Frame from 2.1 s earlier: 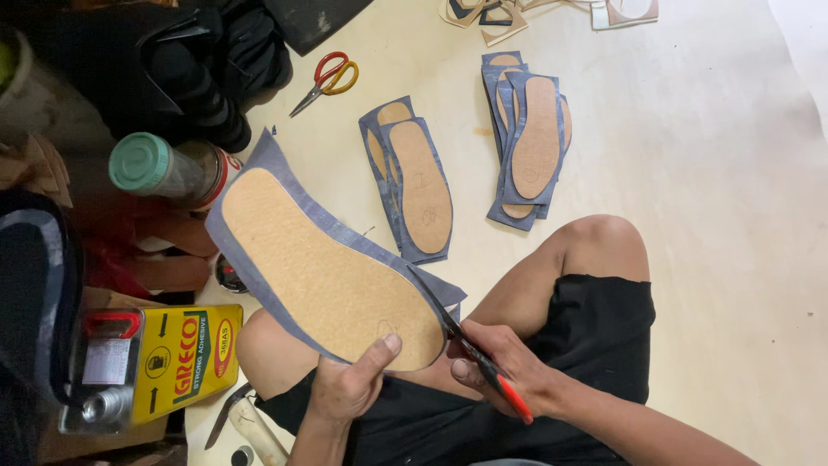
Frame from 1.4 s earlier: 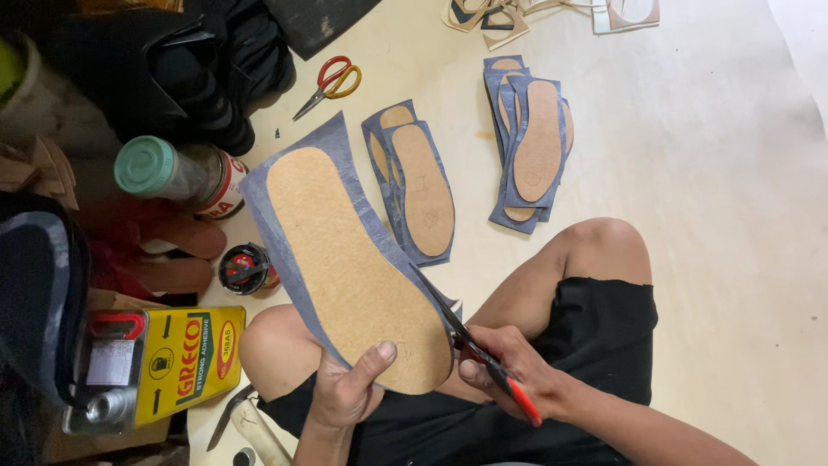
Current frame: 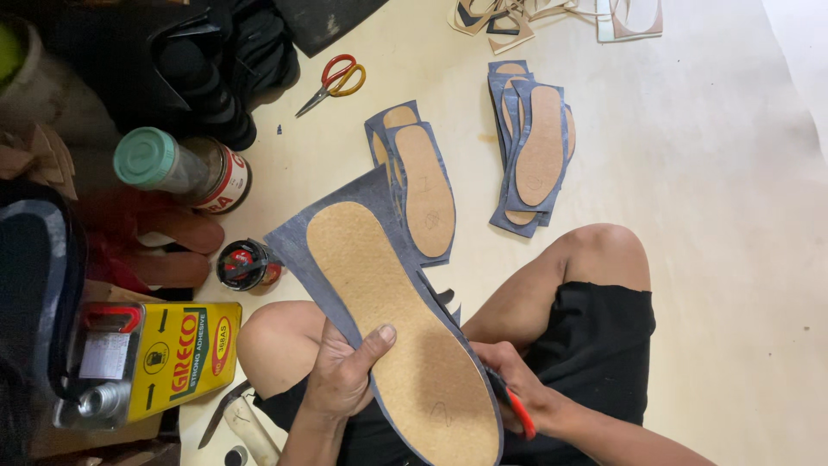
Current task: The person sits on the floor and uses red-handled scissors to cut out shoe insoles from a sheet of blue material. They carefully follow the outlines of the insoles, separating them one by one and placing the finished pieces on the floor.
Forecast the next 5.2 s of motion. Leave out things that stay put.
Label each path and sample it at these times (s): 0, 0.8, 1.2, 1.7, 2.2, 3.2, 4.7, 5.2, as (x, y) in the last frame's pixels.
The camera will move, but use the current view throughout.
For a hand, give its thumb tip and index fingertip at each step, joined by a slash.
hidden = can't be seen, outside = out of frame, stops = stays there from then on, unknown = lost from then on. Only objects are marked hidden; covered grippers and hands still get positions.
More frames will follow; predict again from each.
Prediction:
large red-handled scissors: (492, 378) (468, 337) (459, 328) (471, 350) (477, 358) (503, 351) (480, 335) (485, 341)
large tan insole on blue backing: (401, 330) (429, 349) (439, 361) (430, 371) (432, 374) (388, 381) (344, 259) (352, 250)
left hand: (389, 331)/(376, 281) (416, 356)/(397, 302) (406, 337)/(389, 289) (384, 314)/(384, 284) (391, 317)/(380, 270) (397, 332)/(402, 313) (413, 296)/(392, 258) (418, 308)/(413, 277)
right hand: (453, 377)/(452, 386) (462, 367)/(464, 374) (450, 352)/(461, 360) (467, 377)/(485, 365) (459, 373)/(465, 370) (479, 369)/(492, 365) (457, 340)/(467, 352) (465, 348)/(467, 348)

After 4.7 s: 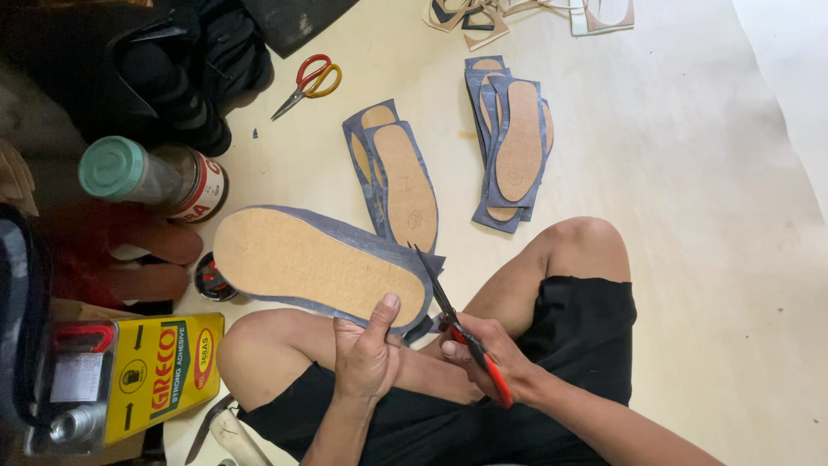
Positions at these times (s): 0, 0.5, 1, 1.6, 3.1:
large tan insole on blue backing: (321, 265) (328, 255) (329, 250) (340, 258) (387, 287)
left hand: (393, 299)/(370, 262) (399, 311)/(392, 280) (384, 304)/(358, 261) (388, 312)/(365, 271) (417, 335)/(384, 283)
right hand: (439, 342)/(451, 353) (448, 350)/(451, 348) (445, 354)/(451, 348) (442, 359)/(464, 349) (456, 348)/(438, 338)

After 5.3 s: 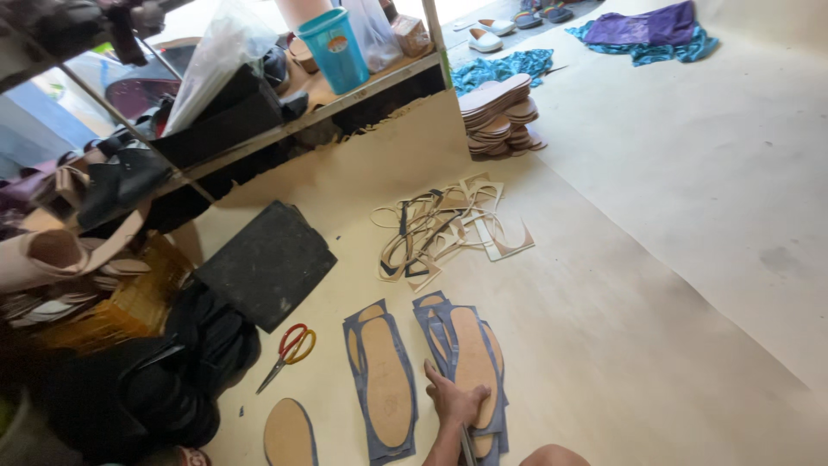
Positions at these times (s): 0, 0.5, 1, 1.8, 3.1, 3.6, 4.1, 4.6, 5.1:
small tan insole on blue backing: (474, 366) (475, 370) (420, 357) (375, 420) outside outside outside outside outside
thick stack of blue-backed insoles: (461, 375) (460, 376) (423, 343) (421, 359) stops
left hand: (492, 385)/(427, 358) (489, 381)/(443, 375) (456, 406)/(432, 373) (400, 427)/(395, 413) outside outside outside outside outside

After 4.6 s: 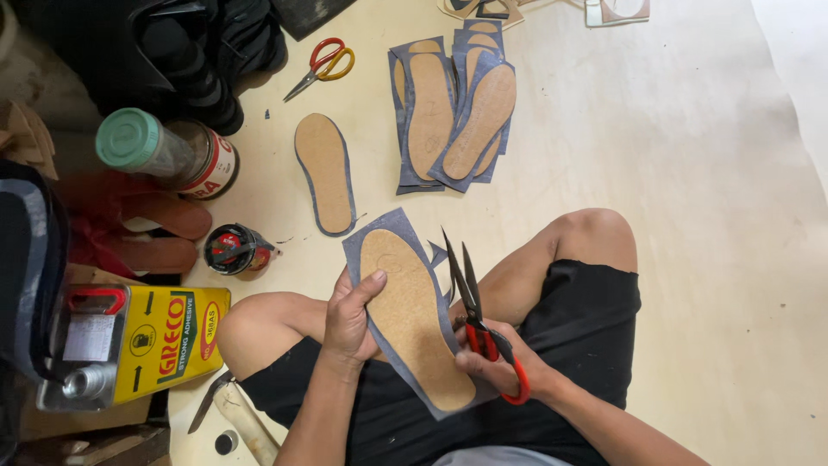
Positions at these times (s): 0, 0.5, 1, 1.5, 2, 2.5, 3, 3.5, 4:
large red-handled scissors: (479, 330) (474, 334) (473, 334) (474, 336) (481, 339) (484, 328) (480, 312) (487, 318) (498, 306)
small tan insole on blue backing: (413, 317) (419, 323) (420, 322) (417, 322) (418, 325) (429, 334) (428, 347) (403, 301) (411, 265)
left hand: (379, 279)/(380, 245) (389, 279)/(389, 251) (391, 280)/(390, 254) (388, 279)/(388, 250) (389, 280)/(389, 251) (406, 290)/(409, 261) (418, 292)/(420, 269) (358, 252)/(363, 237) (415, 276)/(403, 256)
right hand: (452, 360)/(458, 349) (448, 346)/(470, 339) (450, 345)/(469, 342) (451, 347)/(475, 343) (458, 342)/(481, 349) (461, 332)/(475, 340) (462, 316)/(471, 333) (450, 351)/(454, 333) (460, 332)/(467, 322)

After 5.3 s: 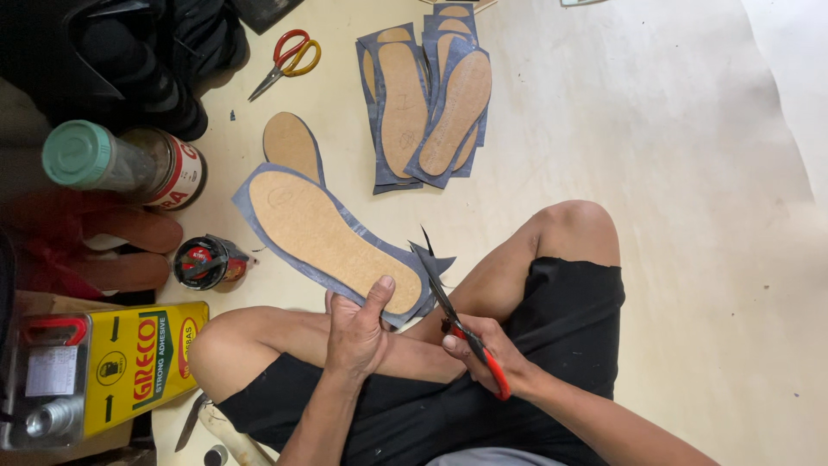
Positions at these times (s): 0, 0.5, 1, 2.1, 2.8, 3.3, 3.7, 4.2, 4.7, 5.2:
large red-handled scissors: (461, 330) (462, 328) (450, 308) (461, 284) (485, 287) (465, 328) (472, 311) stops
small tan insole on blue backing: (334, 243) (283, 216) (225, 184) (342, 141) stops
streaked tan insole on blue backing: (455, 114) (455, 114) (455, 114) (446, 98) (392, 208) (380, 307) (372, 292) stops
left hand: (386, 275)/(380, 258) (310, 261)/(303, 235) (244, 212)/(227, 194) (447, 151)/(413, 111) (421, 252)/(383, 197) (357, 274)/(345, 245) (343, 263)/(330, 244) stops
right hand: (442, 335)/(466, 348) (441, 338)/(464, 362) (430, 317)/(454, 345) (462, 286)/(459, 290) (465, 295)/(465, 308) (431, 359)/(435, 348) (435, 341)/(439, 320) stops

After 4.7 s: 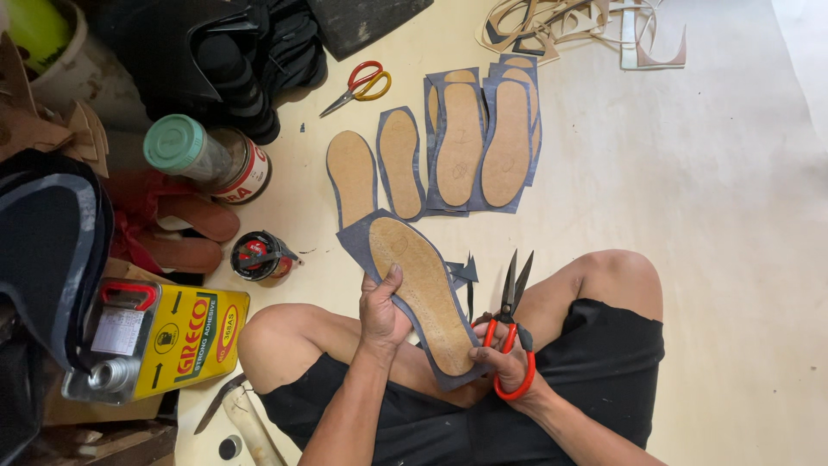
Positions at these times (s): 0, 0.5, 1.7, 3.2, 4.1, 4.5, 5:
large red-handled scissors: (506, 329) (507, 328) (504, 338) (497, 351) (508, 350) (485, 360) (500, 365)
streaked tan insole on blue backing: (420, 295) (422, 297) (383, 283) (399, 260) (438, 298) (446, 375) (433, 390)
left hand: (396, 268)/(390, 246) (396, 269)/(390, 246) (339, 243)/(329, 226) (442, 313)/(413, 269) (446, 348)/(417, 301) (408, 293)/(421, 287) (436, 326)/(441, 327)
right hand: (470, 350)/(472, 335) (470, 352)/(472, 335) (471, 353)/(471, 352) (475, 351)/(493, 364) (474, 361)/(466, 350) (479, 382)/(453, 363) (485, 371)/(495, 381)

